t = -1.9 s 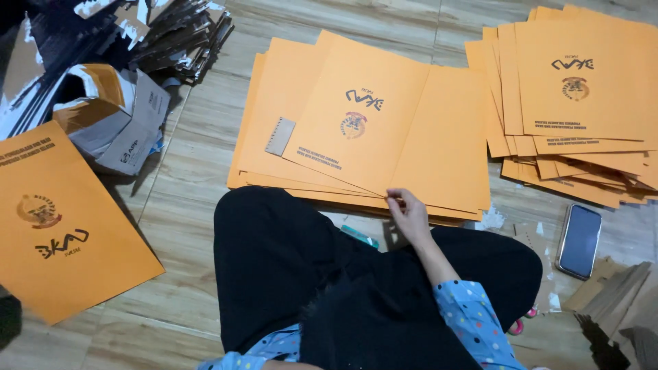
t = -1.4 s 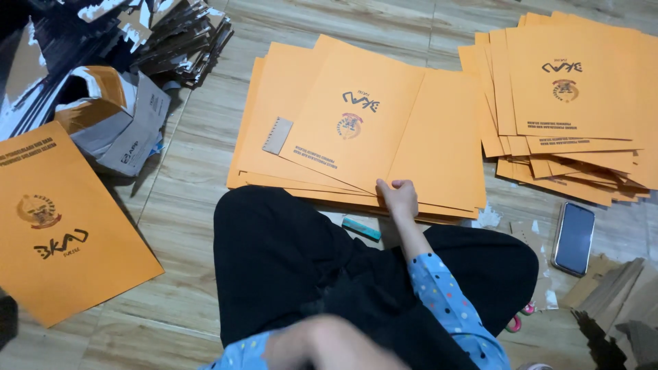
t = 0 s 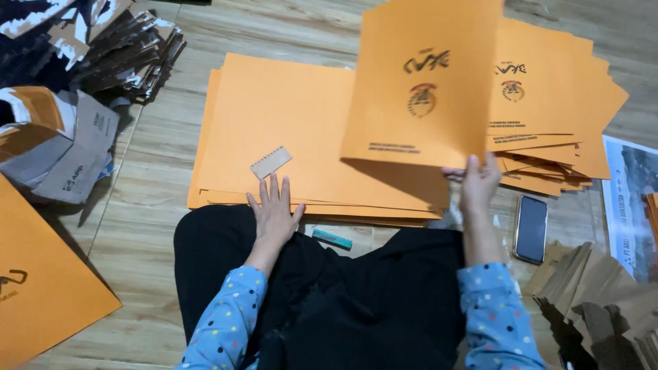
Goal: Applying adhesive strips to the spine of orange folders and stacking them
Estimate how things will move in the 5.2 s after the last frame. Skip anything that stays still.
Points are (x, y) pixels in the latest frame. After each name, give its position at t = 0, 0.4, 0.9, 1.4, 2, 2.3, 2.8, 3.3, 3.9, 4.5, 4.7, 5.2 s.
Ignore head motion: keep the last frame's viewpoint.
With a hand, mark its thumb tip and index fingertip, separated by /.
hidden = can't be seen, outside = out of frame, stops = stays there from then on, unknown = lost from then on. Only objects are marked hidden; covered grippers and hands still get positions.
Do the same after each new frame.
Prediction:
orange printed folder: (424, 87) (514, 89) stops
orange printed folder: (308, 132) (308, 132) (308, 132) (308, 132) (326, 126) (332, 104) (333, 96) (351, 60) (384, 81) outside outside (335, 57)
small notched cardboard piece: (270, 162) (270, 162) (270, 162) (270, 162) (270, 162) (270, 162) (275, 151) (253, 149) (220, 146) stops
left hand: (304, 206)/(286, 180) (303, 208)/(286, 179) (304, 215)/(297, 187) (302, 216)/(296, 188) (327, 205)/(327, 186) (341, 205)/(338, 183) (280, 165)/(268, 144) (257, 159)/(244, 140) (278, 112)/(241, 88) (242, 78)/(230, 65) (251, 104)/(241, 89) (296, 147)/(295, 141)
right hand: (469, 156)/(484, 149) (571, 148)/(572, 144) (389, 192)/(395, 180) (409, 194)/(440, 179) (427, 181)/(441, 181) (433, 177)/(444, 173) (433, 173)/(437, 176) (461, 150)/(463, 150) (516, 164)/(520, 162) (478, 154)/(491, 156) (474, 154)/(481, 153) (452, 132)/(455, 123)

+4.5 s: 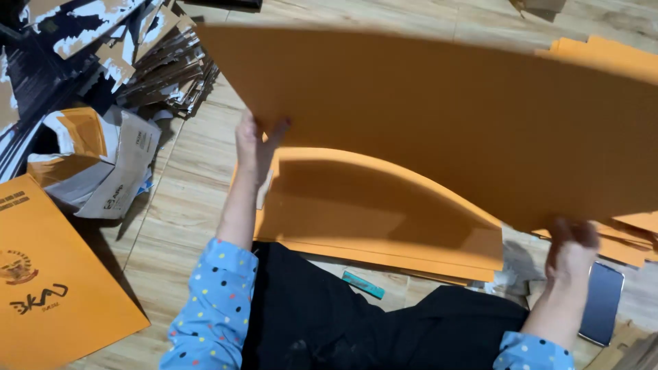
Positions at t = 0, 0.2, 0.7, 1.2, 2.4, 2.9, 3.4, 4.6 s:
orange printed folder: (432, 113) (448, 118) (427, 179) (395, 166) (405, 158) stops
small notched cardboard piece: (264, 188) (264, 188) (264, 188) (264, 188) (256, 192) (252, 204) (332, 211) (329, 209)
left hand: (287, 122)/(276, 107) (294, 145)/(285, 129) (336, 183)/(335, 174) (346, 185)/(338, 175) (264, 213)/(266, 181) (241, 230)/(259, 188) (332, 239)/(340, 196) (323, 237)/(333, 206)
right hand: (551, 220)/(569, 227) (544, 215)/(553, 216) (525, 198)/(529, 185) (343, 215)/(349, 211) (404, 195)/(445, 161) stops

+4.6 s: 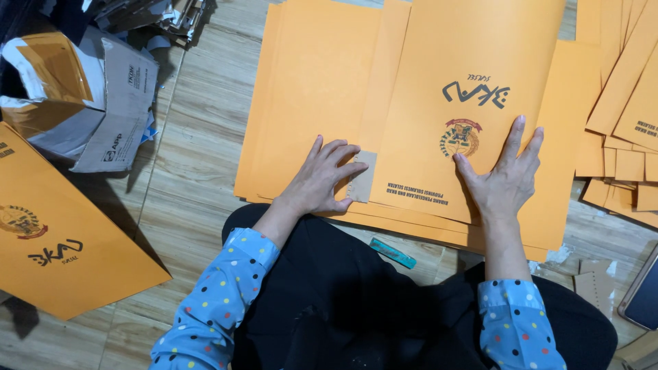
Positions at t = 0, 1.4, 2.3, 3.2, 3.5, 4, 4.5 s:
left hand: (350, 203)/(364, 167) (351, 183)/(365, 170) (351, 189)/(367, 169) (353, 202)/(368, 168) stops

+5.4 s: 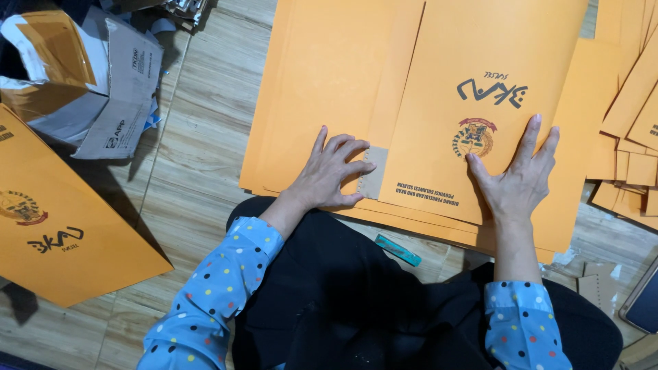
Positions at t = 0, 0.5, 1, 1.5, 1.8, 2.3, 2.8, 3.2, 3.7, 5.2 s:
orange printed folder: (485, 113) (486, 113) (486, 112) (486, 111) (487, 113) (486, 112) (484, 113) (478, 110) (472, 113) (466, 110)
small notched cardboard piece: (374, 173) (375, 173) (374, 173) (373, 173) (374, 173) (374, 174) (376, 162) (374, 160) (374, 158) (370, 173)
left hand: (361, 197)/(371, 170) (359, 192)/(370, 170) (361, 177)/(372, 171) (362, 183)/(372, 169) (362, 183)/(372, 169) (361, 183)/(371, 171) (363, 179)/(380, 175) (369, 181)/(382, 174) (365, 181)/(380, 174) (448, 180)/(485, 155)
right hand: (470, 154)/(539, 118) (471, 154)/(539, 118) (470, 153)/(539, 118) (470, 153)/(538, 118) (470, 154)/(538, 118) (470, 154)/(539, 118) (469, 154)/(538, 118) (465, 153)/(531, 115) (467, 151)/(522, 118) (506, 215)/(574, 198)

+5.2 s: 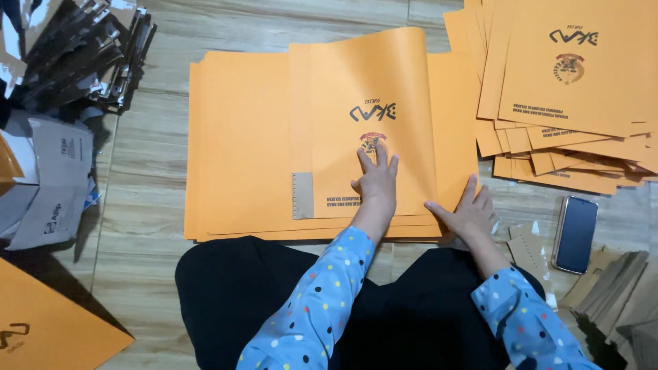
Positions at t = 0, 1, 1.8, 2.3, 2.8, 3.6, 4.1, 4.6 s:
orange printed folder: (368, 125) (367, 131) (369, 129) (363, 131) (326, 116) stops
teal lighter: hidden hidden hidden hidden hidden (364, 168) (413, 69) (392, 103)
left hand: (372, 186)/(396, 158) (373, 187)/(393, 159) (374, 184)/(395, 159) (402, 197)/(429, 182) (367, 205)/(377, 191) (344, 195)/(350, 165) stops
right hand: (425, 203)/(474, 175) (424, 72)/(482, 61) (432, 164)/(470, 121) (429, 235)/(468, 188) (343, 267)/(343, 258) (373, 176)/(372, 165) (419, 82)/(425, 75) (396, 121)/(401, 110)

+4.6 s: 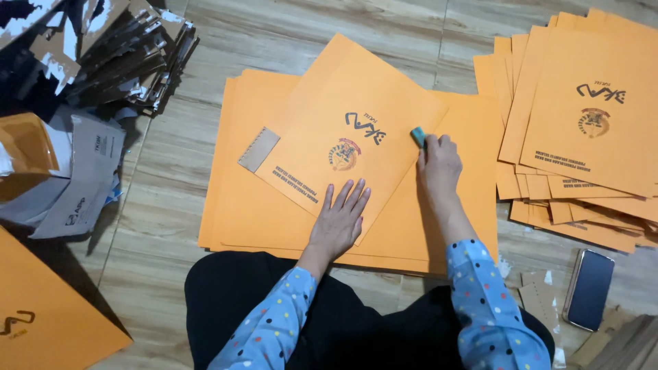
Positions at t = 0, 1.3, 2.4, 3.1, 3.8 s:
orange printed folder: (350, 142) (350, 147) (343, 153) stops
teal lighter: (418, 137) (352, 305) (340, 301) (378, 266) (355, 222)
left hand: (361, 218)/(370, 190) (340, 241)/(347, 224) (330, 241)/(336, 220) (339, 234)/(342, 206) (345, 223)/(346, 192)
right hand: (421, 154)/(427, 144) (375, 239)/(373, 231) (348, 301)/(348, 284) (382, 261)/(367, 247) (358, 229)/(363, 218)

